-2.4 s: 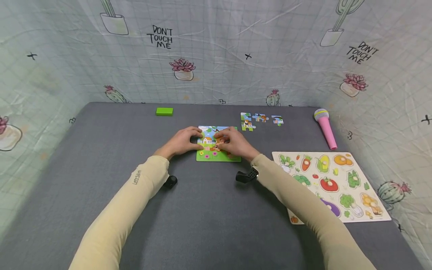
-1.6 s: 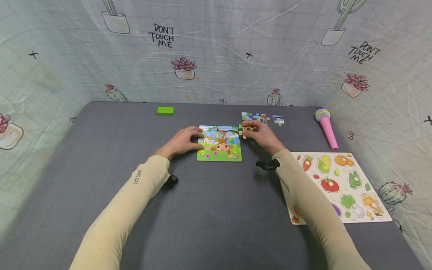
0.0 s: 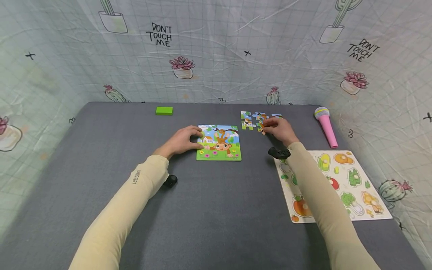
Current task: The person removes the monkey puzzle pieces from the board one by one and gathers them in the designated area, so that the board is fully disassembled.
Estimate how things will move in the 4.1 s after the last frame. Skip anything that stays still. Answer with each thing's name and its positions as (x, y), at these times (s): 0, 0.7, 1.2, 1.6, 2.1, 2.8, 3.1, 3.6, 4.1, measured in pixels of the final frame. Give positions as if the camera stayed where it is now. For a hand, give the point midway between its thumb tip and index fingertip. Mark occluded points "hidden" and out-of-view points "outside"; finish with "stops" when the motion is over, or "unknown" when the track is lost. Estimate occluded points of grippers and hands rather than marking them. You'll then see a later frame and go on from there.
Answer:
right hand: (262, 126) (262, 125) (250, 121) (232, 134) (228, 138) (227, 141) stops

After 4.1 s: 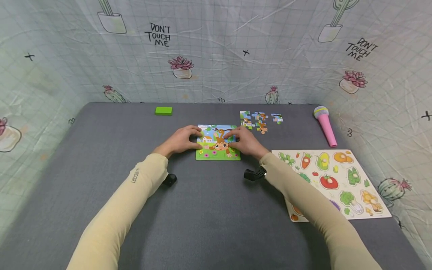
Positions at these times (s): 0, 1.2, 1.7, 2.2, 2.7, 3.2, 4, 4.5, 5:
blue and green tree jigsaw piece: (231, 140) (238, 135) (249, 131) (274, 126) (284, 126) (281, 127) stops
right hand: (225, 143) (231, 136) (244, 131) (270, 124) (281, 125) stops

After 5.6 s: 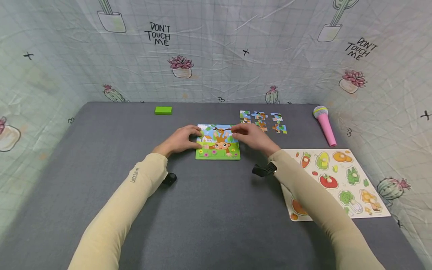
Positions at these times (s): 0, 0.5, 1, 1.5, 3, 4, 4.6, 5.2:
green flower corner jigsaw piece: (204, 152) (204, 152) (204, 152) (203, 151) (205, 150) (250, 134) stops
right hand: (231, 133) (206, 146) (201, 151) (202, 151) (203, 151) (247, 131) (251, 134) (247, 134)

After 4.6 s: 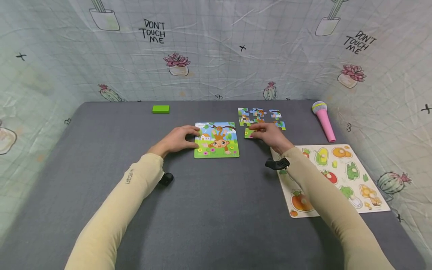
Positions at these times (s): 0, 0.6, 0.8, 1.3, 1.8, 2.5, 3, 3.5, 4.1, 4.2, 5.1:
right hand: (249, 131) (245, 131) (245, 132) (245, 134) (245, 134) (222, 138) (218, 144) (216, 145) (216, 147) (215, 148) (213, 149)

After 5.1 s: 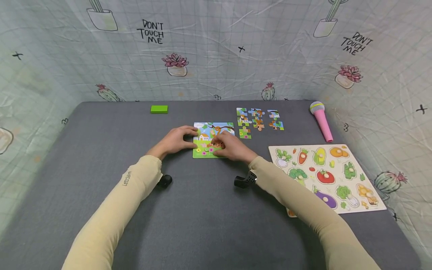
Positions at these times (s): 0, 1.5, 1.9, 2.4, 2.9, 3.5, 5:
green edge jigsaw piece: (214, 152) (216, 152) (217, 149) (231, 139) (262, 131) (262, 136) (260, 136)
right hand: (211, 149) (214, 152) (217, 148) (227, 137) (257, 129) (259, 134) (257, 133)

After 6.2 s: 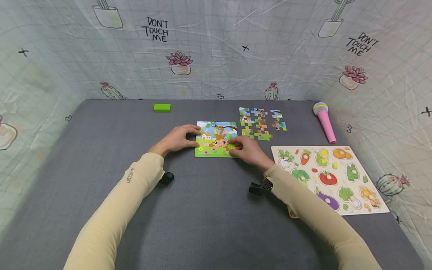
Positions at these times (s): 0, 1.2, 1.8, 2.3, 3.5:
green corner jigsaw piece: (232, 150) (232, 150) (232, 149) (232, 148) (277, 133)
right hand: (227, 148) (225, 149) (225, 149) (224, 149) (272, 132)

